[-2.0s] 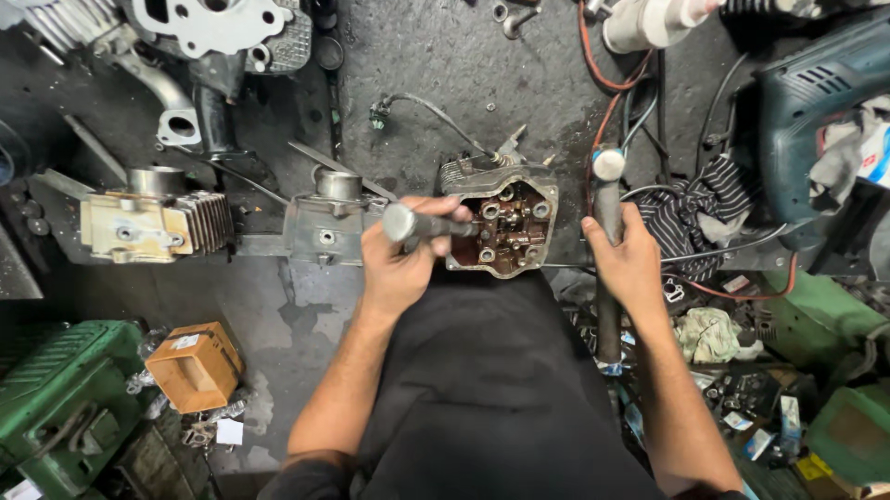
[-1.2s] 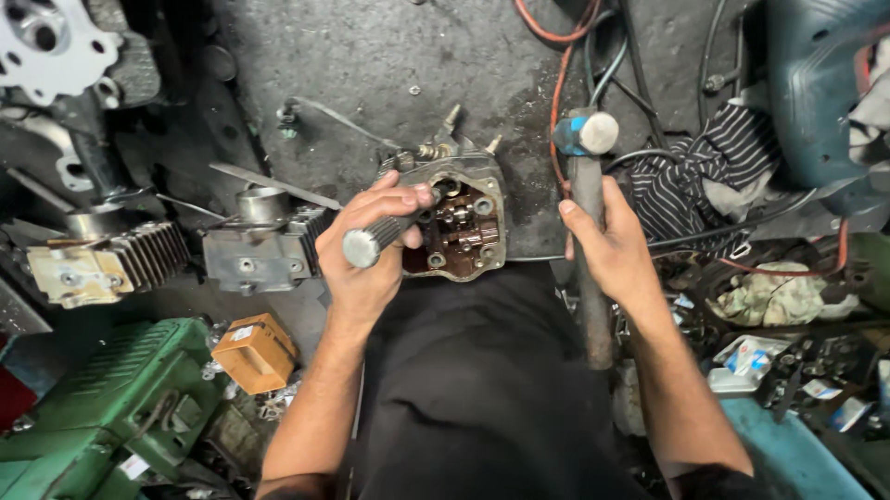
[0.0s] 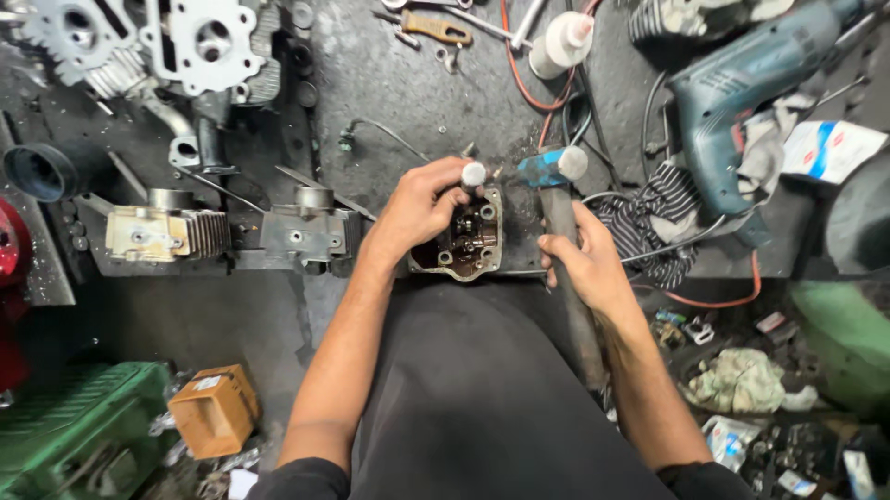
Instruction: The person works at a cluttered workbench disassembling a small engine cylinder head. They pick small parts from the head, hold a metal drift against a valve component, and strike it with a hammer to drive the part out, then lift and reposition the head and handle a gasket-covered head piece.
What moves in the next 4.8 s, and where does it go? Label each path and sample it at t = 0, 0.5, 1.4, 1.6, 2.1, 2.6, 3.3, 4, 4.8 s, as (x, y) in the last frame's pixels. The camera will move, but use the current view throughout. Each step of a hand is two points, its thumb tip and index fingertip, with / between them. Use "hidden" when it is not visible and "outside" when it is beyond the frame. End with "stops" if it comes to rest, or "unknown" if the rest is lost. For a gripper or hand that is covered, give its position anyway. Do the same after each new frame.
blue-headed hammer: (562, 236) (837, 251) (609, 141) (554, 236) (823, 267) (571, 224) (550, 187) (542, 183) (542, 183)
knurled metal drift: (469, 181) (478, 167) (481, 159) (476, 166) (480, 157) (470, 144) (416, 318) (410, 300) (380, 363)
engine cylinder head with sensor wire: (463, 233) (463, 233) (463, 233) (463, 233) (463, 233) (463, 233) (463, 233) (462, 239) (500, 318)
left hand: (463, 194)/(478, 175) (472, 190)/(476, 167) (467, 182)/(474, 168) (470, 184)/(478, 168) (479, 185)/(467, 161) (470, 165)/(474, 152) (414, 315)/(412, 311) (406, 299)/(419, 281) (365, 381)/(401, 395)
right hand: (542, 237)/(542, 220) (813, 234)/(860, 112) (557, 186)/(568, 190) (515, 199)/(517, 204) (726, 277)/(715, 141) (556, 193)/(550, 200) (548, 199)/(570, 176) (510, 262)/(514, 240) (575, 313)/(580, 305)

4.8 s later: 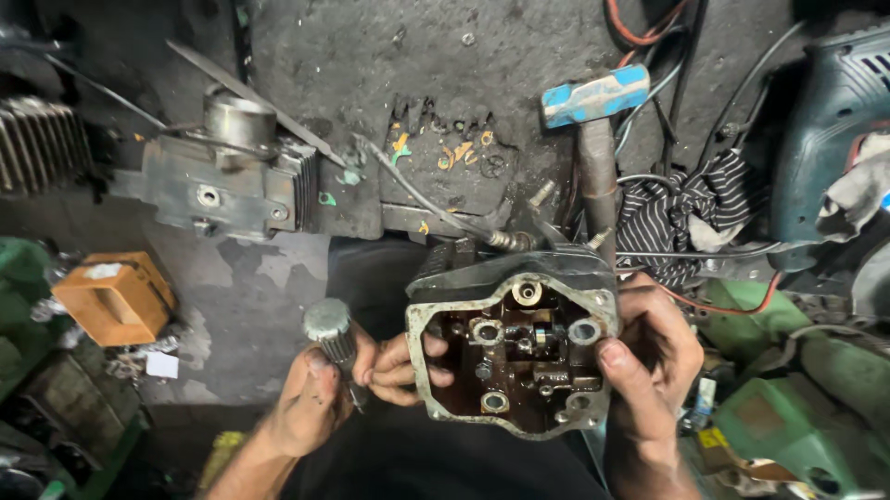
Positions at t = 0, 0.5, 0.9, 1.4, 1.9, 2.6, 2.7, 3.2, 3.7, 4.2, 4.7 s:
blue-headed hammer: (598, 167) (598, 167) (598, 167) (598, 167) (598, 167) (598, 167) (598, 167) (598, 167) (598, 167) (621, 134) (610, 121)
knurled metal drift: (337, 347) (355, 370) (385, 391) (395, 235) (397, 151) (380, 139) (378, 140) (390, 147) (380, 143) (399, 171) (473, 100)
engine cylinder head with sensor wire: (512, 340) (508, 339) (509, 338) (480, 223) (462, 175) (454, 165) (452, 167) (454, 170) (452, 170) (460, 181) (460, 181)
left hand: (318, 379)/(359, 381) (325, 393)/(383, 403) (344, 417)/(419, 360) (373, 256)/(397, 218) (390, 169)/(400, 170) (375, 165)/(387, 171) (373, 165)/(384, 174) (389, 170)/(389, 166) (378, 169)/(379, 172) (391, 196)/(384, 178) (502, 128)/(519, 100)
right hand: (608, 350)/(603, 324) (621, 344)/(602, 319) (618, 337)/(599, 308) (551, 254)/(558, 238) (520, 181)/(518, 174) (508, 168)/(522, 151) (508, 171)/(520, 152) (507, 176)/(512, 160) (545, 170)/(575, 146) (589, 136)/(646, 98) (582, 119)/(641, 82)

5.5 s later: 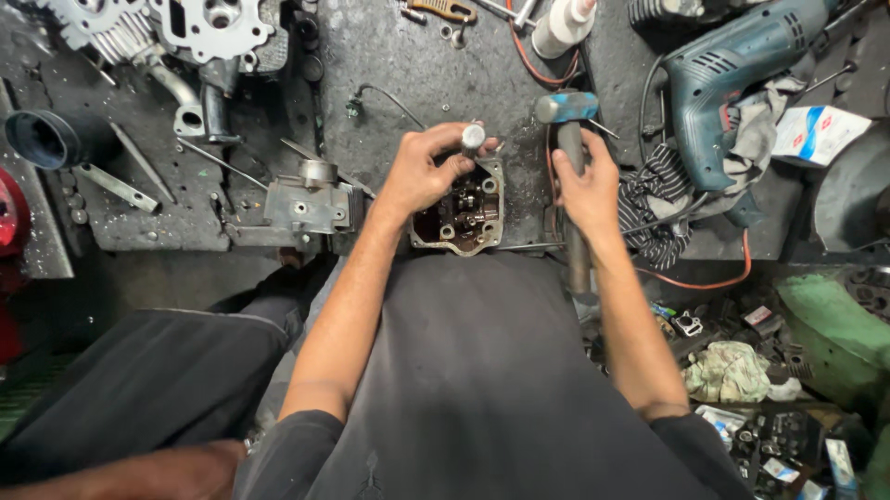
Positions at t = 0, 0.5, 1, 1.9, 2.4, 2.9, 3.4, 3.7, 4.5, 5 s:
blue-headed hammer: (572, 167) (714, 145) (554, 205) (564, 201) (775, 86) (666, 135) (559, 208) (663, 124) (562, 161) (538, 155)
knurled metal drift: (470, 143) (478, 141) (476, 151) (478, 153) (480, 141) (478, 139) (473, 150) (478, 135) (438, 118) (412, 247)
left hand: (469, 161)/(482, 138) (471, 160)/(496, 133) (471, 155)/(487, 137) (468, 158)/(482, 147) (469, 161)/(485, 144) (473, 164)/(480, 139) (470, 161)/(479, 144) (472, 160)/(481, 145) (451, 133)/(456, 128) (422, 255)/(409, 241)
right hand: (556, 152)/(568, 133) (701, 162)/(706, 105) (508, 167)/(518, 163) (521, 167)/(522, 178) (637, 144)/(636, 72) (638, 146)/(616, 136) (500, 164)/(504, 175) (635, 129)/(603, 143) (537, 140)/(539, 142) (520, 190)/(531, 169)

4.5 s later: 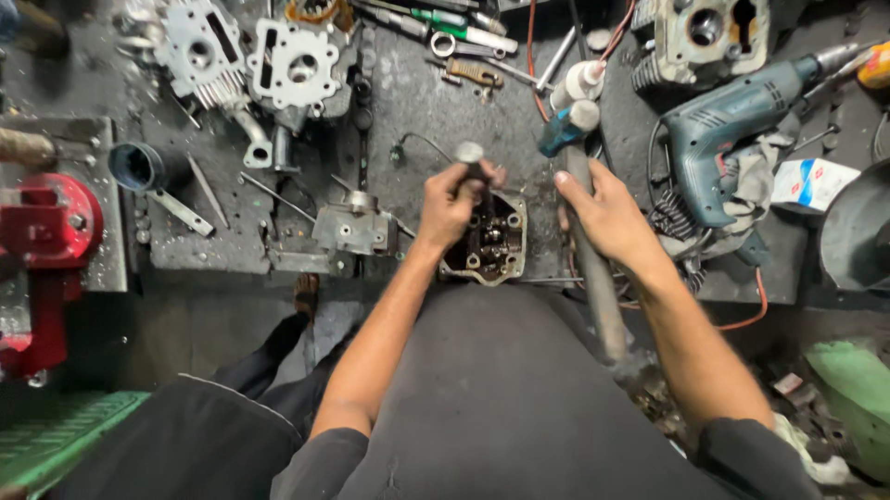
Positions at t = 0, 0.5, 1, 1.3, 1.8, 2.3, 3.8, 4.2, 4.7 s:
blue-headed hammer: (581, 201) (557, 199) stops
knurled metal drift: (471, 164) (442, 276) (409, 280) (406, 300) (424, 286) (420, 357) (433, 388) (425, 385) (411, 374)
engine cylinder head with sensor wire: (484, 239) (484, 239) (485, 254) (490, 258) (518, 225) (530, 298) (522, 315) (516, 314) (512, 316)
left hand: (482, 176)/(486, 173) (452, 283)/(440, 270) (440, 280)/(427, 292) (441, 287)/(425, 301) (459, 262)/(441, 276) (472, 342)/(443, 349) (482, 367)/(451, 373) (476, 367)/(442, 374) (468, 361)/(438, 371)
right hand: (558, 182)/(560, 187) (542, 231)/(551, 213) (525, 277)/(524, 256) (528, 289)/(531, 264) (572, 244)/(573, 221) (596, 323)/(596, 296) (587, 337)/(579, 317) (588, 328)/(576, 313) (589, 337)/(570, 312)

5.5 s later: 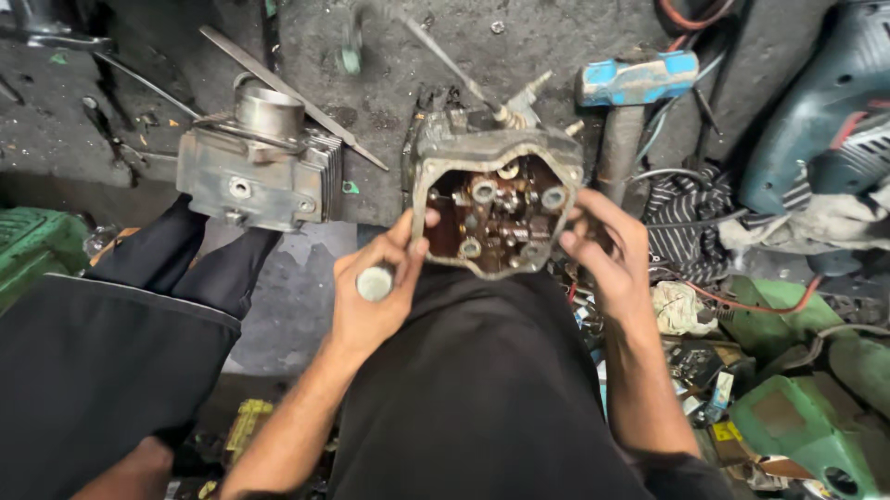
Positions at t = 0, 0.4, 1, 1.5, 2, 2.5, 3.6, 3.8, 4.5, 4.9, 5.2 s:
blue-headed hammer: (622, 136) (622, 136) (628, 130) (643, 117) (804, 316) outside (684, 166) stops
knurled metal drift: (377, 279) (390, 239) (574, 302) (580, 167) (562, 131) (565, 128) outside stops
engine cylinder head with sensor wire: (496, 194) (488, 174) (503, 224) (503, 224) (503, 224) (503, 224) (503, 224) (492, 205) (548, 49) (493, 92) (493, 108)
left hand: (422, 243)/(397, 269) (415, 211)/(418, 190) (512, 176)/(564, 165) (527, 121)/(567, 89) (513, 100)/(549, 77) (520, 98)/(548, 74) (435, 148)/(383, 83) (453, 125)/(414, 80) (459, 67)/outside (457, 98)/(399, 29) (454, 108)/(426, 63)
right hand: (566, 241)/(563, 196) (549, 199)/(546, 165) (590, 124)/(644, 96) (620, 107)/(655, 79) (782, 248)/(786, 173) (796, 273)/(848, 169) (564, 122)/(541, 103) (569, 103)/(538, 86) (605, 75)/(608, 34) outside outside

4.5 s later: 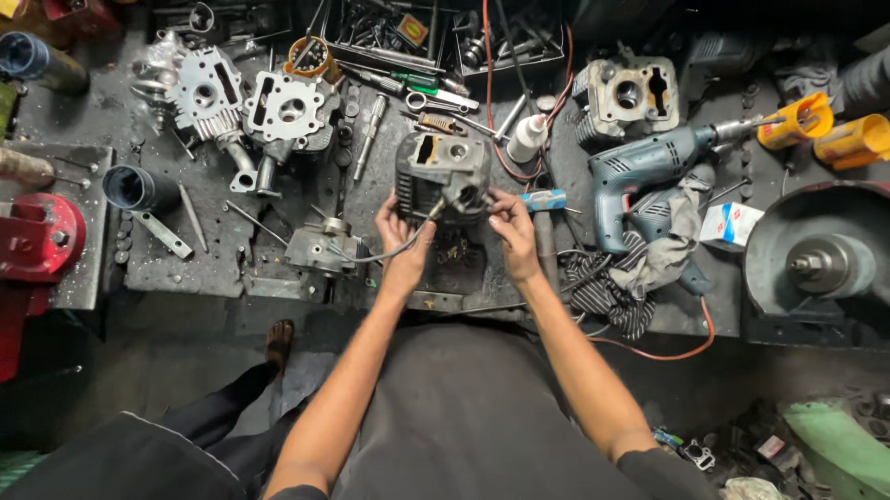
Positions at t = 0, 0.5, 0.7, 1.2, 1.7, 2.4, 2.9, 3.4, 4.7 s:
engine cylinder head with sensor wire: (444, 176) (444, 226) (444, 230) (444, 231) (444, 279) (432, 292) (439, 297) (439, 297) (430, 287)
small metal valve stem: hidden hidden hidden (505, 225) (524, 274) (493, 289) (464, 296) (461, 302) hidden
left hand: (430, 228)/(393, 198) (436, 257)/(402, 230) (433, 257)/(418, 246) (445, 254)/(432, 253) (445, 310)/(435, 311) (446, 334)/(433, 321) (434, 349)/(437, 330) (440, 342)/(440, 323) (432, 319)/(435, 300)
right hand: (496, 212)/(493, 200) (469, 156)/(484, 156) (439, 112)/(446, 108) (526, 226)/(525, 232) (532, 292)/(534, 286) (497, 293)/(492, 262) (471, 297)/(479, 290) (464, 312)/(461, 298) (465, 321)/(451, 293)

